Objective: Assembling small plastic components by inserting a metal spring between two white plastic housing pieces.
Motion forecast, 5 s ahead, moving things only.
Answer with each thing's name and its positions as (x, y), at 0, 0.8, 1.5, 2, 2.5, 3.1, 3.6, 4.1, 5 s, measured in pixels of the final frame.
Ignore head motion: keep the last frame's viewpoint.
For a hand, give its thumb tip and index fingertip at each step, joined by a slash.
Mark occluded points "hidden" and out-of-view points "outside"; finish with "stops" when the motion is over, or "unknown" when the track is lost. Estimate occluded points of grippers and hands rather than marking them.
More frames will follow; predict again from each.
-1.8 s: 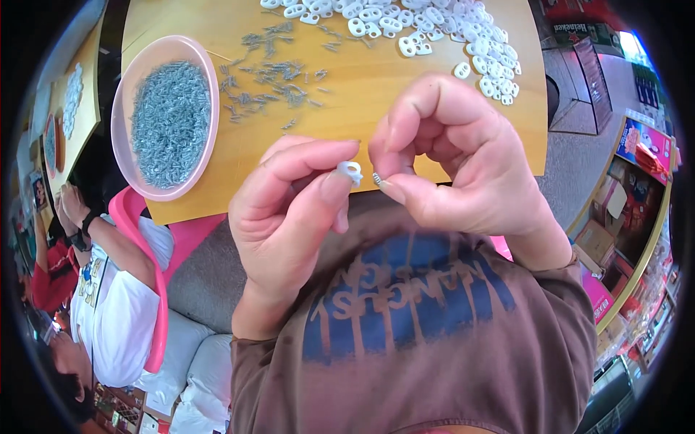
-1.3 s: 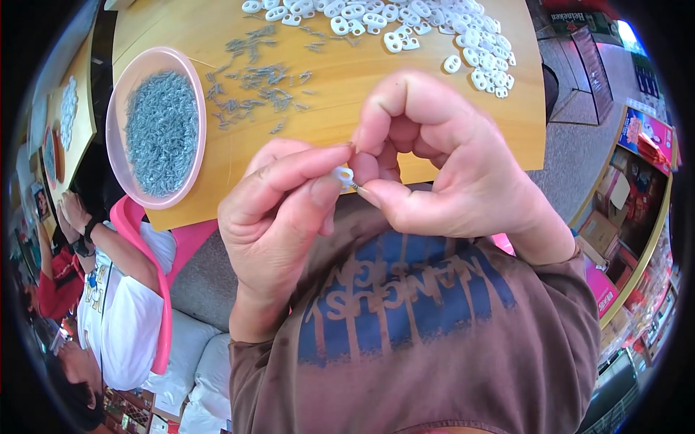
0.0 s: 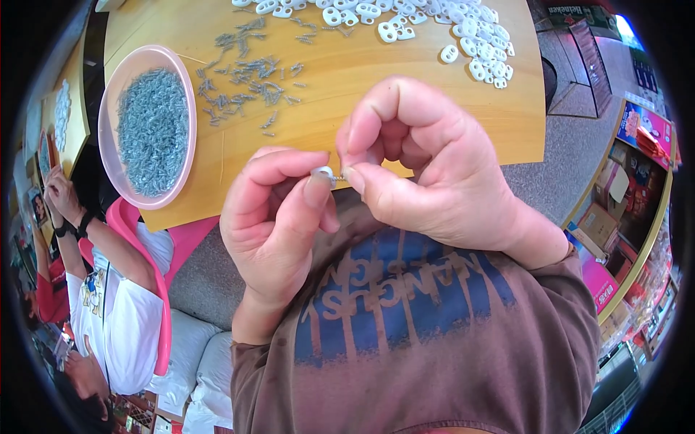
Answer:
small white plastic plunger: (324, 176) (318, 166) (324, 157) (324, 173) (334, 172) (333, 157) (351, 142) (344, 145) (356, 155)
small metal spring: (338, 178) (338, 165) hidden hidden (349, 171) (356, 153) (360, 141) (354, 142) (371, 156)
white oval two-hole housing: (448, 54) (448, 54) (448, 54) (448, 54) (448, 54) (448, 54) (448, 54) (456, 51) (478, 128)
left hand: (320, 185)/(315, 156) (312, 176)/(306, 148) (323, 171)/(307, 144) (303, 177)/(309, 153) (318, 180)/(312, 146) (330, 169)/(312, 132) (340, 143)/(341, 126) (335, 147)/(332, 127) (338, 153)/(339, 128)
right hand: (360, 176)/(357, 149) (361, 175)/(340, 151) (349, 167)/(348, 161) (350, 172)/(347, 156) (365, 183)/(361, 152) (355, 163)/(364, 161) (422, 108)/(432, 86) (454, 67)/(453, 52) (447, 129)/(416, 109)

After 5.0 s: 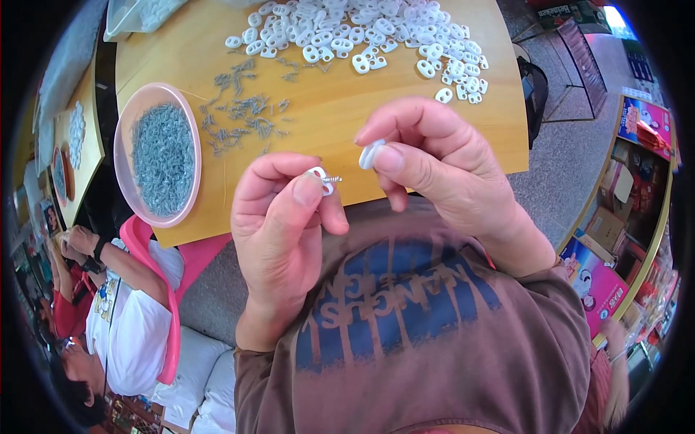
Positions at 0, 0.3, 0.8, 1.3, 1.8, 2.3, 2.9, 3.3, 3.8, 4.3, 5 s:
small white plastic plunger: (320, 180) (329, 181) (336, 184) (340, 181) (334, 180) (329, 179) (342, 186) (352, 184) (350, 192) (357, 191) (367, 206)
small metal spring: (332, 180) (341, 180) (349, 183) (350, 179) (346, 178) (341, 177) (358, 175) (368, 175) (366, 182) (369, 184) (373, 187)
white oval two-hole housing: (371, 154) (371, 153) (373, 165) (370, 171) (369, 167) (360, 169) (361, 182) (367, 175) (366, 182) (371, 179) (373, 186)
left hand: (304, 180)/(306, 159) (313, 180)/(315, 158) (321, 187)/(318, 163) (325, 179)/(322, 157) unknown
right hand: (391, 152)/(367, 138) (400, 155)/(378, 140) (394, 181)/(360, 138) (382, 194)/(359, 146) (377, 191)/(358, 143) (368, 194)/(353, 148) (367, 200)/(354, 161) (377, 195)/(356, 153) (379, 197)/(352, 159) (377, 204)/(352, 156) (391, 195)/(377, 161)

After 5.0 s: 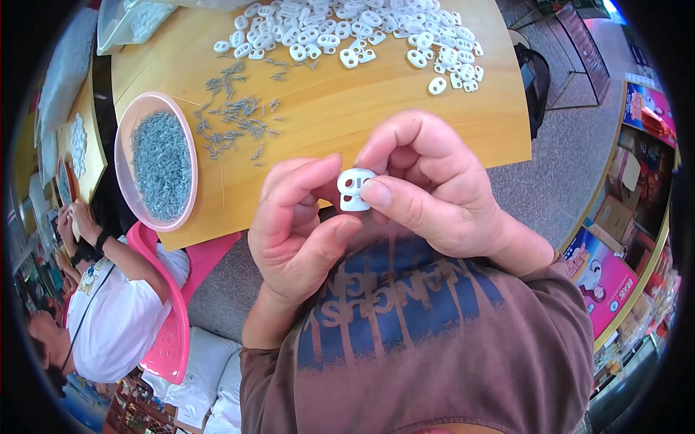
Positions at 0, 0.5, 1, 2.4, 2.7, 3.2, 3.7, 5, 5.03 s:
small white plastic plunger: (353, 203) (349, 210) (352, 216) (358, 208) (354, 209) (354, 209) (356, 211) (352, 229) (352, 229)
white oval two-hole housing: (357, 182) (351, 190) (352, 196) (357, 192) (356, 193) (353, 192) (354, 193) (353, 222) (353, 222)
left hand: (353, 220)/(325, 163) (340, 229)/(329, 164) (345, 231)/(333, 175) (351, 221)/(328, 171) (344, 217)/(321, 175) (340, 219)/(321, 179) (351, 224)/(337, 165) (351, 240)/(341, 198) (351, 240)/(341, 199)
right hand: (376, 190)/(360, 156) (367, 227)/(352, 180) (368, 235)/(357, 185) (374, 226)/(361, 184) (370, 227)/(361, 187) (368, 228)/(352, 179) (372, 234)/(356, 184) (372, 237)/(355, 210) (372, 236)/(355, 210)

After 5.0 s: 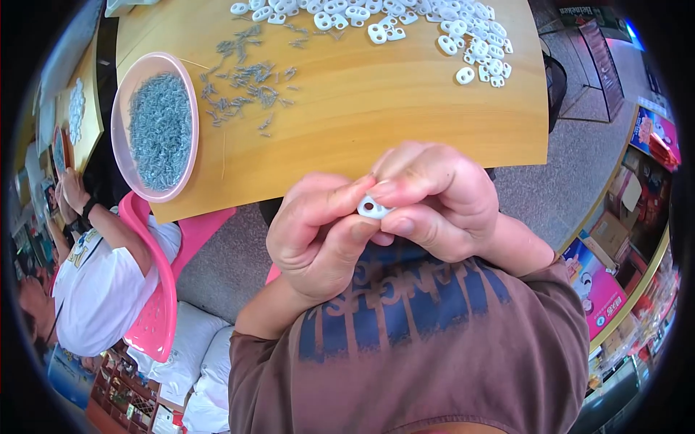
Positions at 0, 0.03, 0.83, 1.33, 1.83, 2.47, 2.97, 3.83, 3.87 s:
small white plastic plunger: (372, 214) (372, 214) (373, 207) (372, 209) (377, 211) (376, 202) (338, 146) (351, 148) (347, 149)
white oval two-hole housing: (375, 206) (375, 206) (373, 193) (373, 194) (377, 202) (374, 189) (339, 141) (350, 144) (349, 144)
left hand: (369, 226)/(363, 179) (369, 226)/(364, 179) (364, 219)/(359, 168) (343, 219)/(359, 167) (357, 222)/(367, 175) (356, 217)/(361, 160) (330, 158)/(333, 129) (335, 156)/(340, 127) (335, 156)/(340, 128)
right hand: (393, 225)/(380, 193) (393, 224)/(380, 193) (386, 229)/(375, 184) (383, 227)/(376, 182) (385, 221)/(379, 191) (397, 209)/(383, 178) (398, 186)/(388, 142) (545, 299)/(539, 191) (540, 301)/(536, 193)

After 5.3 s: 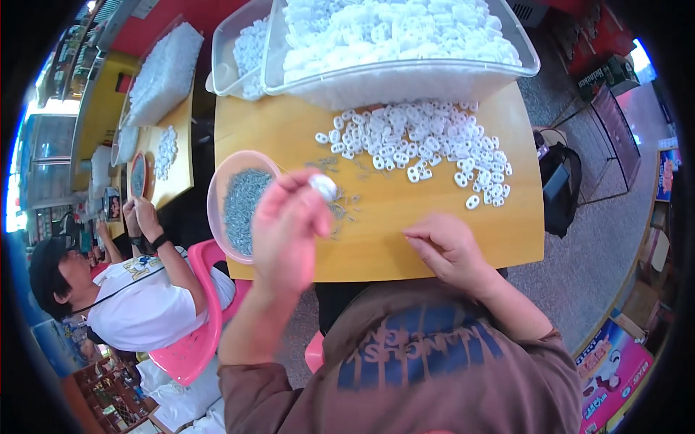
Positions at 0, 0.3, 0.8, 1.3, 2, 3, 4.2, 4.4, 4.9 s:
left hand: (311, 188)/(313, 169) (215, 71)/(216, 68) (369, 380)/(399, 346) (411, 278)/(418, 249) (389, 211)/(390, 182) (377, 214)/(383, 191) (415, 167)/(413, 157) (414, 162)/(412, 155) (414, 160)/(408, 153)
right hand: (415, 242)/(411, 234) (412, 241)/(408, 235) (410, 239)/(404, 232) (411, 239)/(406, 233) (408, 242)/(404, 234) (405, 229)/(402, 203) (419, 245)/(416, 236) (419, 248)/(415, 239) (421, 257)/(416, 247)

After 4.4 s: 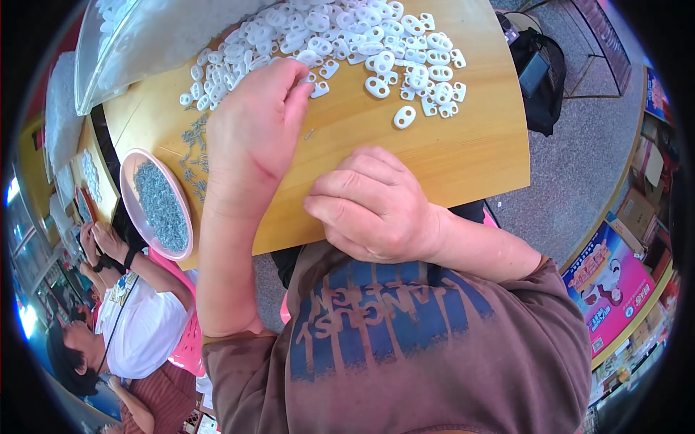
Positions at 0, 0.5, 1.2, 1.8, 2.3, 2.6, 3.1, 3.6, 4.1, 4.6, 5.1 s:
small white plastic plunger: (309, 78) (313, 79) (258, 182) (249, 213) (274, 219) (273, 224) (258, 230) (259, 247) (256, 243) (260, 240) (273, 223)
small metal spring: hidden hidden hidden hidden (314, 136) (301, 165) (278, 224) (266, 256) (263, 248) (266, 243) (277, 226)
left hand: (304, 86)/(300, 77) (303, 82)/(293, 75) (254, 185)/(253, 173) (239, 226)/(244, 196) (262, 228)/(266, 202) (262, 233)/(266, 207) (249, 240)/(248, 213) (253, 254)/(242, 230) (255, 251)/(239, 228) (261, 248)/(243, 230) (264, 236)/(259, 215)
right hand: (338, 206)/(324, 201) (343, 218)/(325, 215) (332, 154)/(304, 145) (339, 136)/(312, 129) (342, 134)/(320, 126) (339, 145)/(310, 131) (296, 218)/(265, 186) (287, 252)/(247, 222) (280, 243)/(246, 214) (279, 239)/(252, 217) (292, 221)/(278, 212)

